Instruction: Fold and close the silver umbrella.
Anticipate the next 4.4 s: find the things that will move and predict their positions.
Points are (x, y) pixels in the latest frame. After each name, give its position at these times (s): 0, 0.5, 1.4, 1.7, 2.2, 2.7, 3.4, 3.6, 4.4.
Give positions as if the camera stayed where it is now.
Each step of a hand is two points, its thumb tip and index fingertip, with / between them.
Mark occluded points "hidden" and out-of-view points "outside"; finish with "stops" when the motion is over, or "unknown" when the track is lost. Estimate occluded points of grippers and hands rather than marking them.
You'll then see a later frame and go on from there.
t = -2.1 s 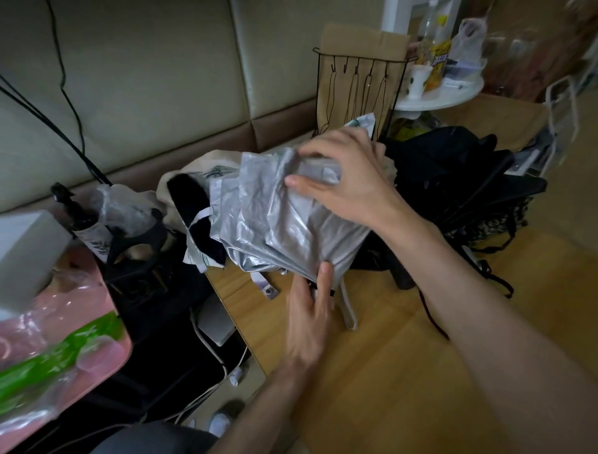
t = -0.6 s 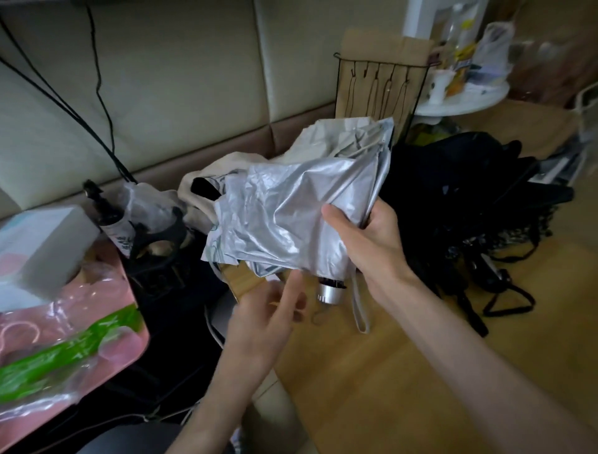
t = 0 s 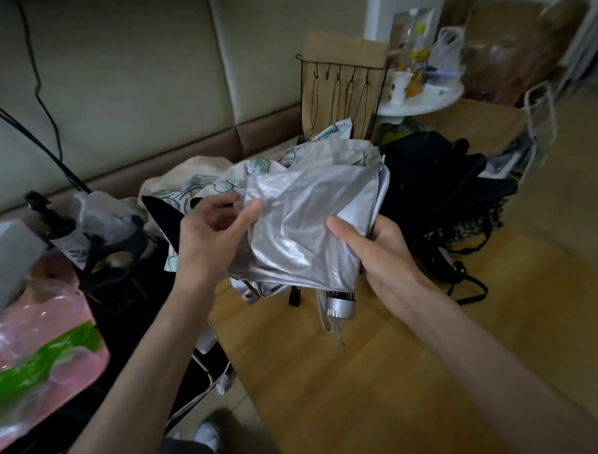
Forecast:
left hand: (259, 198)/(242, 198) (259, 207)/(259, 232) (274, 253)/(262, 240) (267, 250)/(268, 240) (265, 245)/(270, 235) (259, 228)/(271, 246) (269, 251)/(259, 241) (264, 252)/(258, 237) (266, 260)/(260, 248)
right hand: (331, 220)/(329, 214) (330, 224)/(331, 220) (337, 217)/(338, 213) (341, 214)/(341, 213) (336, 217)/(339, 214) (326, 216)/(330, 215) (329, 213)/(334, 211) (332, 212)/(340, 209) (326, 219)/(328, 214)

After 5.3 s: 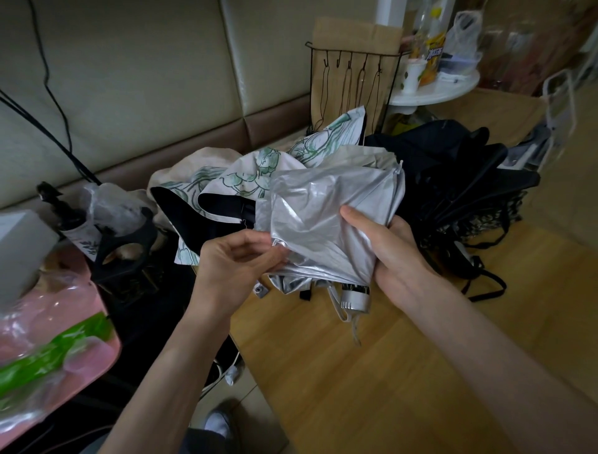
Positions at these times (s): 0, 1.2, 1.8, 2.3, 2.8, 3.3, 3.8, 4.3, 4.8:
silver folding umbrella: (332, 219) (331, 218) (329, 216) (330, 219) (316, 223) (326, 220) stops
left hand: (285, 252)/(278, 247) (273, 249)/(262, 225) (282, 253)/(273, 237) (271, 226)/(281, 234) (274, 225)/(273, 225) (249, 216)/(249, 194) (282, 244)/(266, 222) (272, 242)/(266, 218) (274, 244)/(264, 197)
right hand: (338, 212)/(345, 206) (339, 209)/(344, 204) (338, 209)/(342, 204) (338, 208)/(344, 206) (328, 220)/(330, 209) (339, 209)/(342, 209) (335, 212)/(341, 209) (330, 212)/(338, 209) (330, 210)/(334, 210)

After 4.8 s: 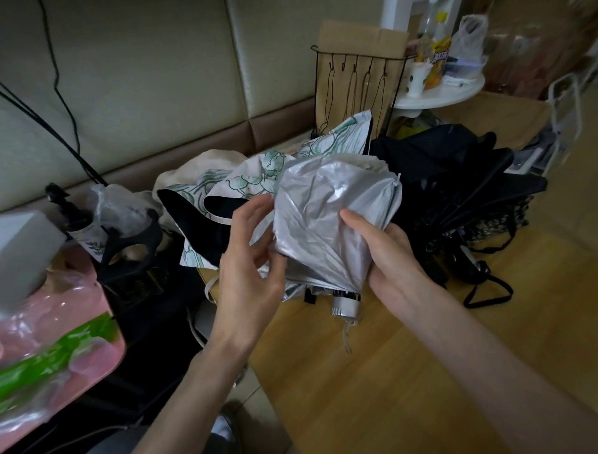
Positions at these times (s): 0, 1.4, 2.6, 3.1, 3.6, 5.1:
silver folding umbrella: (333, 223) (319, 229) stops
left hand: (280, 248)/(271, 201) (280, 253)/(272, 228) (250, 210)/(247, 220) (268, 248)/(255, 226) (281, 245)/(253, 217) (272, 244)/(256, 228)
right hand: (337, 214)/(340, 214) (326, 227)/(333, 215) (336, 220)/(338, 216) stops

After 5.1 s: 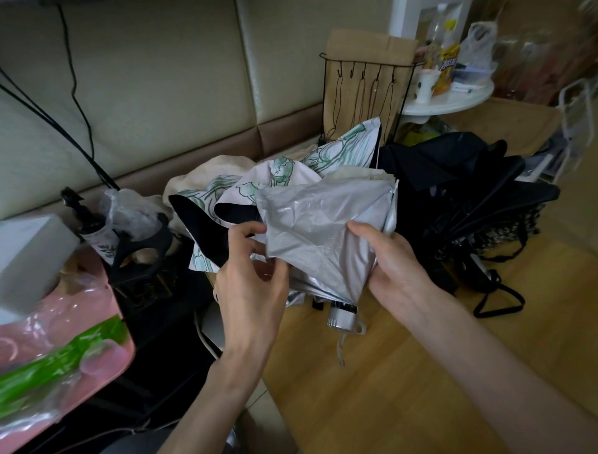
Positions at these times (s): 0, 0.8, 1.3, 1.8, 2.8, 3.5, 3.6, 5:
silver folding umbrella: (329, 238) (328, 235) (328, 233) (327, 228) (310, 231) (307, 218) (313, 214) (299, 207)
left hand: (282, 250)/(267, 235) (267, 264)/(280, 224) (270, 244)/(272, 230) (334, 271)/(303, 308) (289, 257)/(317, 306) (308, 267)/(234, 241) (310, 263)/(242, 222) (268, 228)/(272, 253)
right hand: (346, 224)/(346, 219) (345, 222)/(347, 217) (346, 221)/(348, 217) (346, 219)/(347, 209) (323, 207)/(376, 172) (341, 182)/(387, 153) (343, 175)/(392, 146) (380, 244)/(369, 232)

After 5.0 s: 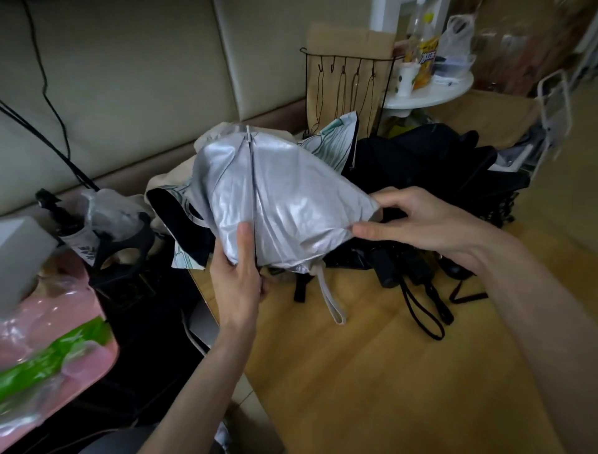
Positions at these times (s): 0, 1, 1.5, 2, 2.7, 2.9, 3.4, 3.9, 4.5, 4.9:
silver folding umbrella: (273, 201) (267, 198) (281, 206) (270, 217) (277, 216) (287, 221) (280, 221) (261, 199) (265, 195) (267, 186)
left hand: (244, 223)/(250, 248) (239, 219)/(243, 233) (324, 267)/(259, 222) (326, 282)/(218, 234) (283, 261)/(233, 222) (288, 263)/(256, 222) (298, 264)/(255, 224) (235, 238)/(216, 220) (242, 238)/(222, 217) (248, 233)/(211, 215)
right hand: (351, 234)/(343, 223) (343, 198)/(368, 179) (302, 187)/(296, 171) (299, 188)/(292, 181) (291, 167)/(299, 134) (262, 170)/(270, 151) (215, 178)/(225, 157) (315, 219)/(322, 218) (329, 188)/(348, 168) (311, 221)/(312, 232)

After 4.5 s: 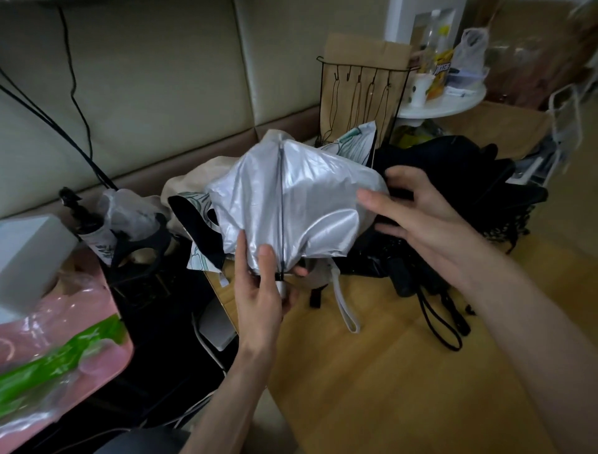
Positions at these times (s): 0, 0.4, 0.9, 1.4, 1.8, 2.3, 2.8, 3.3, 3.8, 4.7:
silver folding umbrella: (290, 201) (292, 193) (285, 193) (287, 196) (292, 196) (302, 203) (300, 214) (301, 209) (291, 205) (296, 214)
left hand: (266, 243)/(245, 222) (271, 239)/(235, 219) (263, 237)/(233, 223) (268, 239)/(235, 225) (272, 244)/(240, 224) (277, 250)/(240, 228) (356, 274)/(297, 229) (310, 259)/(282, 233) (290, 254)/(281, 235) (310, 250)/(278, 231)
right hand: (357, 197)/(371, 177) (336, 229)/(333, 239) (342, 250)/(351, 199) (362, 229)/(360, 233) (356, 216)/(349, 214) (386, 204)/(371, 212) (326, 198)/(311, 200) (285, 255)/(292, 224) (281, 249)/(269, 219) (295, 172)/(296, 139)

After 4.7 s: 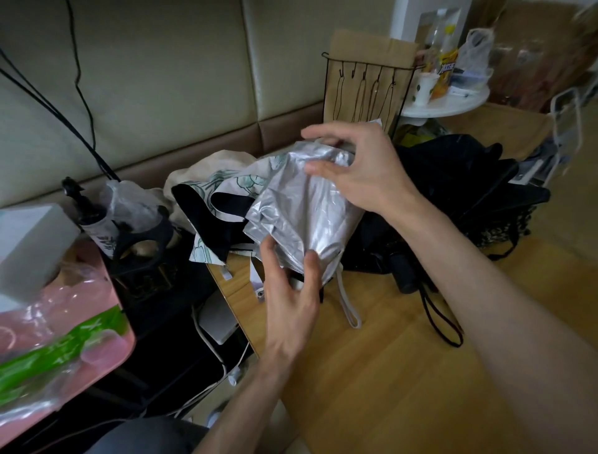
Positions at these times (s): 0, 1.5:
silver folding umbrella: (303, 208) (313, 187)
left hand: (317, 244)/(284, 225) (287, 224)/(246, 206)
right hand: (303, 166)/(304, 133) (378, 208)/(366, 213)

